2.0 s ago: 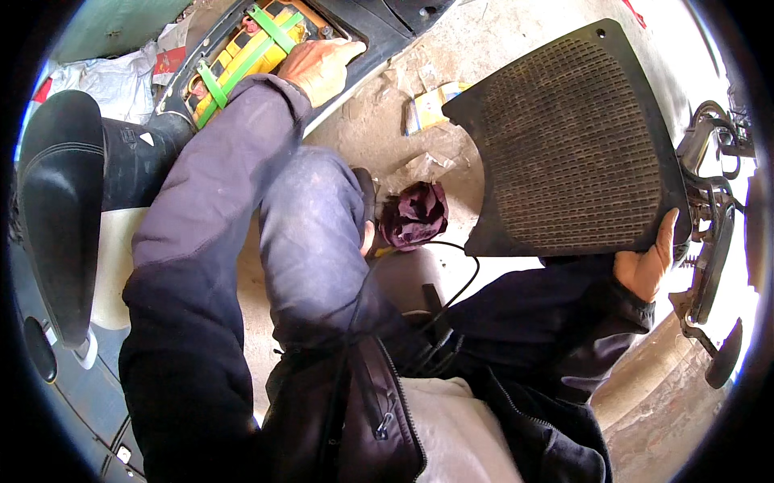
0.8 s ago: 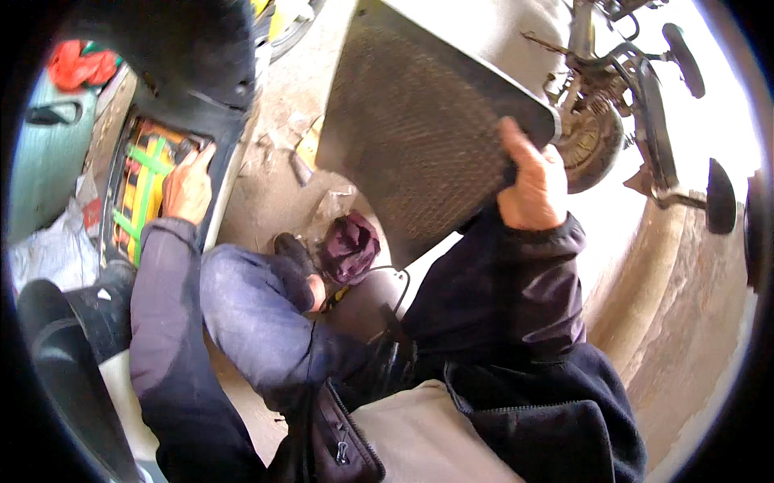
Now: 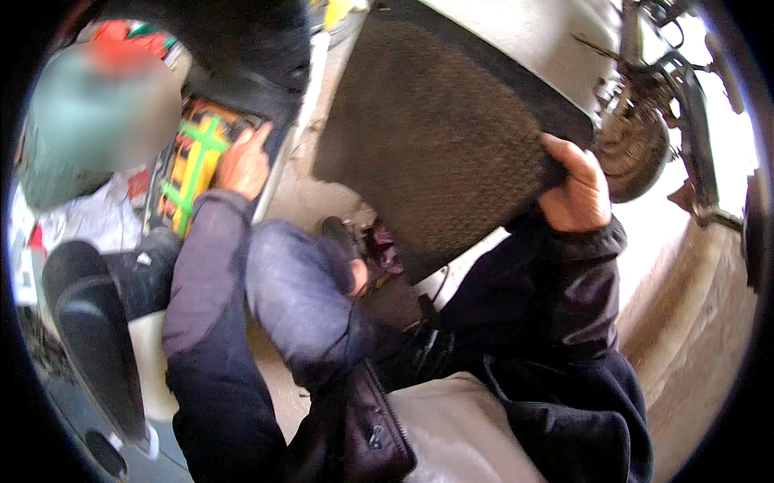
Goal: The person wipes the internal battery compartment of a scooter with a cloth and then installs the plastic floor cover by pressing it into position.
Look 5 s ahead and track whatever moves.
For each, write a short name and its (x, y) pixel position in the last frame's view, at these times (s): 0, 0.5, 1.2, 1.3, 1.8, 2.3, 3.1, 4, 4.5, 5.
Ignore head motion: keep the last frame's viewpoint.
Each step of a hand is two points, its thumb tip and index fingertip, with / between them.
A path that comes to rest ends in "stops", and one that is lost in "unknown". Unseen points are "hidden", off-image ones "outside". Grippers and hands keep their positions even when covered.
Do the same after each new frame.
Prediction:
left hand: (257, 153)/(267, 126) (221, 145)/(228, 135) (251, 171)/(259, 154) (246, 163)/(252, 147) (254, 154)/(262, 140) (245, 164)/(252, 142) (238, 161)/(247, 155) (249, 161)/(257, 147) (253, 169)/(259, 156) (260, 171)/(261, 163)
right hand: (551, 138)/(536, 120) (560, 130)/(538, 122) (562, 128)/(541, 121) (561, 127)/(540, 121) (540, 153)/(533, 129) (540, 154)/(524, 117) (553, 152)/(534, 118) (555, 147)/(537, 122) (558, 142)/(536, 124) (554, 153)/(539, 118)

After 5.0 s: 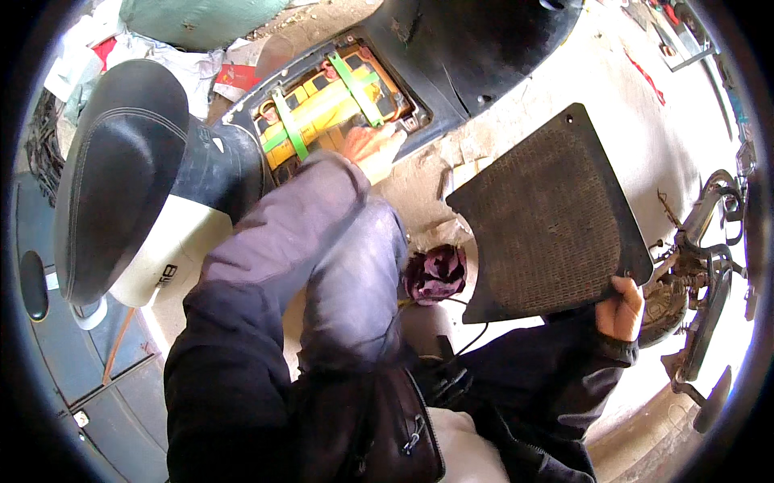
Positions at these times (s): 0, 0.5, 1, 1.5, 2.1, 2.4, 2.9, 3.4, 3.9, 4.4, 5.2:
dark textured plastic floor cover: (550, 227) (551, 227) (547, 225) (544, 226) (551, 227) (554, 227) (512, 253) (388, 182) (192, 205) (124, 254) (159, 241)
maroon cloth: (435, 274) (435, 274) (435, 274) (435, 274) (435, 274) (435, 274) (435, 274) (435, 274) (435, 274) (432, 273) (421, 240)
left hand: (389, 147)/(394, 141) (392, 124)/(393, 126) (388, 147)/(396, 138) (394, 143)/(394, 136) (381, 139)/(385, 137) (402, 152)/(400, 131) (405, 215)/(418, 181) (141, 94)/(185, 53) (36, 276)/(37, 236) (49, 352)/(41, 325) (96, 348)/(72, 327)
right hand: (618, 280)/(620, 251) (621, 281)/(619, 258) (619, 274)/(615, 251) (617, 275)/(618, 248) (622, 276)/(617, 261) (620, 285)/(623, 256) (599, 327)/(605, 292) (594, 215)/(574, 205) (474, 227)/(483, 223) (424, 281)/(433, 252) (438, 206)/(431, 195)

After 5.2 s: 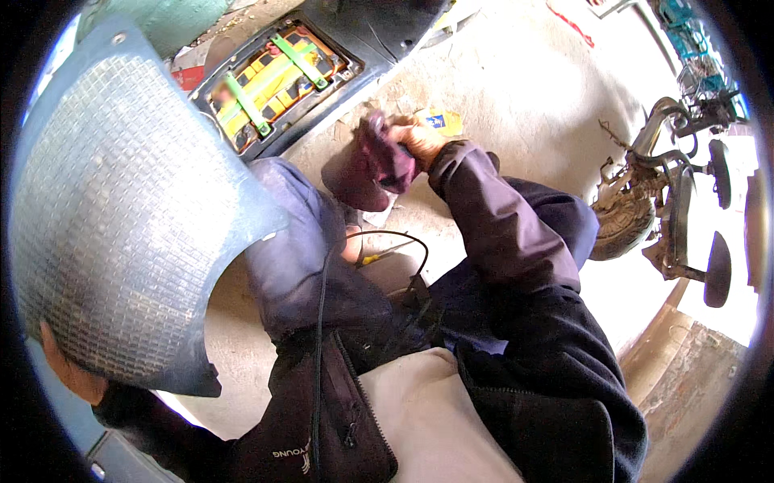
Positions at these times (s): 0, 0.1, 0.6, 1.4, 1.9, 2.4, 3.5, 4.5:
dark textured plastic floor cover: (131, 208) (137, 217) (147, 247) (157, 246) (160, 247) (162, 246) stops
maroon cloth: (375, 159) (374, 143) (320, 196) (294, 175) (289, 180) outside (308, 60) (330, 108)
left hand: (71, 330)/(47, 309) (83, 327)/(56, 307) (103, 331)/(80, 310) (108, 324)/(107, 293) (116, 322)/(120, 297) (107, 325)/(114, 301) (108, 318)/(113, 295) (103, 314)/(111, 290)
right hand: (386, 135)/(378, 130) (392, 110)/(379, 102) (312, 196)/(309, 185) (315, 206)/(304, 172) (297, 197)/(308, 178) (340, 30)/(333, 20) (349, 78)/(342, 77) (343, 104)/(339, 92)

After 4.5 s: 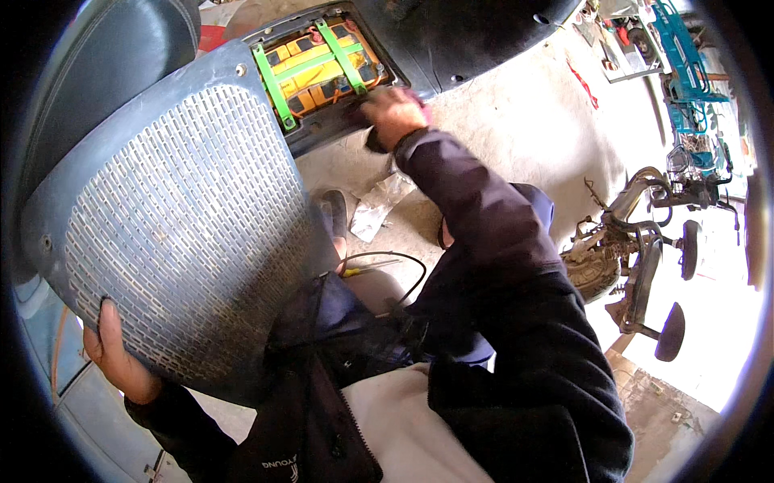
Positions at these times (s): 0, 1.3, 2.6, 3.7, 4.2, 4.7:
maroon cloth: (381, 121) (332, 194) (377, 106) (400, 97) (370, 82) (323, 18)
left hand: (98, 306)/(106, 271) (97, 307)/(103, 275) (99, 290)/(106, 278) (106, 302)/(106, 266) (111, 303)/(115, 270) (113, 300)/(122, 275)
right hand: (384, 118)/(383, 104) (333, 159)/(312, 156) (366, 104)/(371, 96) (403, 93)/(401, 78) (380, 80)/(370, 67) (338, 1)/outside

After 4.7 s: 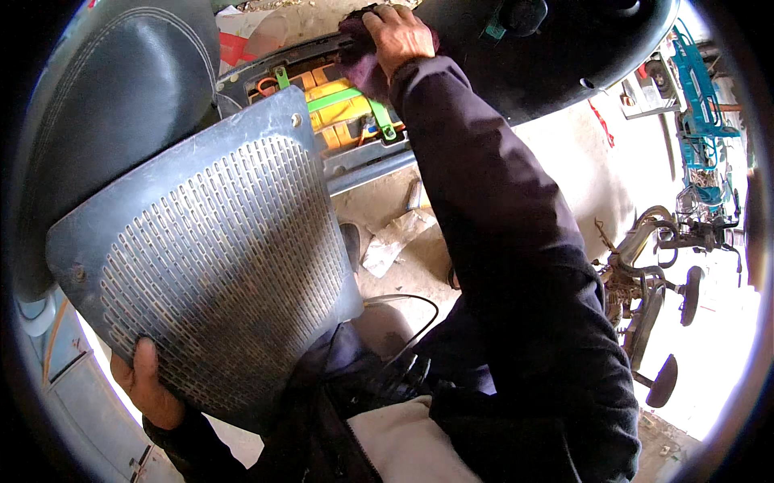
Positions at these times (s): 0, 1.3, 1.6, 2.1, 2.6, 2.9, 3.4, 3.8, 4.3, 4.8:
dark textured plastic floor cover: (218, 260) (227, 276) (119, 284) (92, 299) (105, 305) (103, 300) (106, 308) (107, 319) (117, 324) (131, 327)
maroon cloth: (363, 51) (423, 242) (417, 203) (410, 122) (458, 108) (283, 195) (482, 82) (399, 126) (341, 237) (299, 167)
left hand: (139, 341)/(147, 313) (121, 334)/(124, 291) unknown
right hand: (381, 34)/(374, 21) (434, 230)/(428, 216) (442, 203)/(434, 188) (422, 129)/(424, 108) (466, 115)/(469, 102) (328, 188)/(322, 182) (405, 112)/(405, 94) (437, 121)/(444, 113) (353, 244)/(355, 229) (295, 189)/(292, 162)

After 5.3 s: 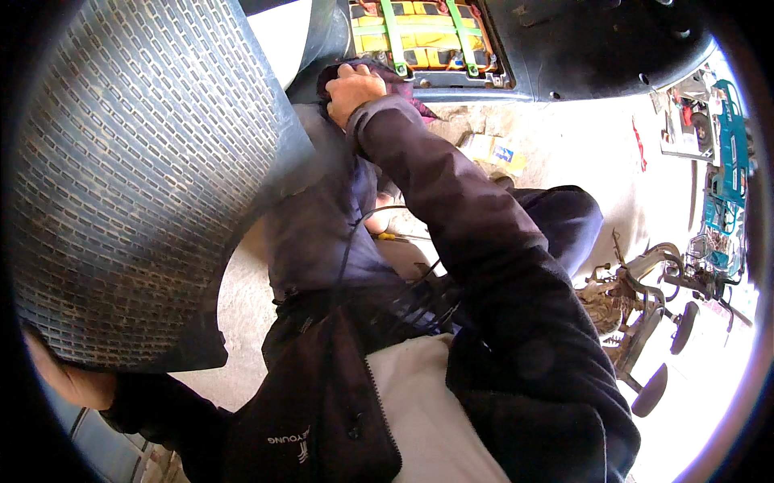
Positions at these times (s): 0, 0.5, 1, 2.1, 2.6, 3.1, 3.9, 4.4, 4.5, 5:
dark textured plastic floor cover: (145, 181) (146, 186) (151, 189) (161, 181) (146, 162) (320, 120) (495, 115) (495, 102) (498, 98) (505, 101)
maroon cloth: (381, 85) (339, 79) (378, 47) (386, 79) (411, 174) (473, 227) stops
left hand: (46, 339)/(31, 302) (52, 335)/(31, 302) (44, 339)/(39, 297) (57, 332)/(47, 292) (56, 311)/(60, 276) (98, 197)/(137, 120) (368, 102)/(372, 86) (355, 133)/(350, 127) (359, 136)/(361, 136) (433, 149)/(437, 156)
right hand: (337, 101)/(336, 90) (339, 96)/(330, 91) (378, 55)/(374, 41) (329, 99)/(325, 92) (423, 172)/(419, 161) (505, 135)/(463, 130) (560, 164)/(546, 148) (553, 143)/(532, 136) (548, 136)/(527, 128) (536, 143)/(515, 129)

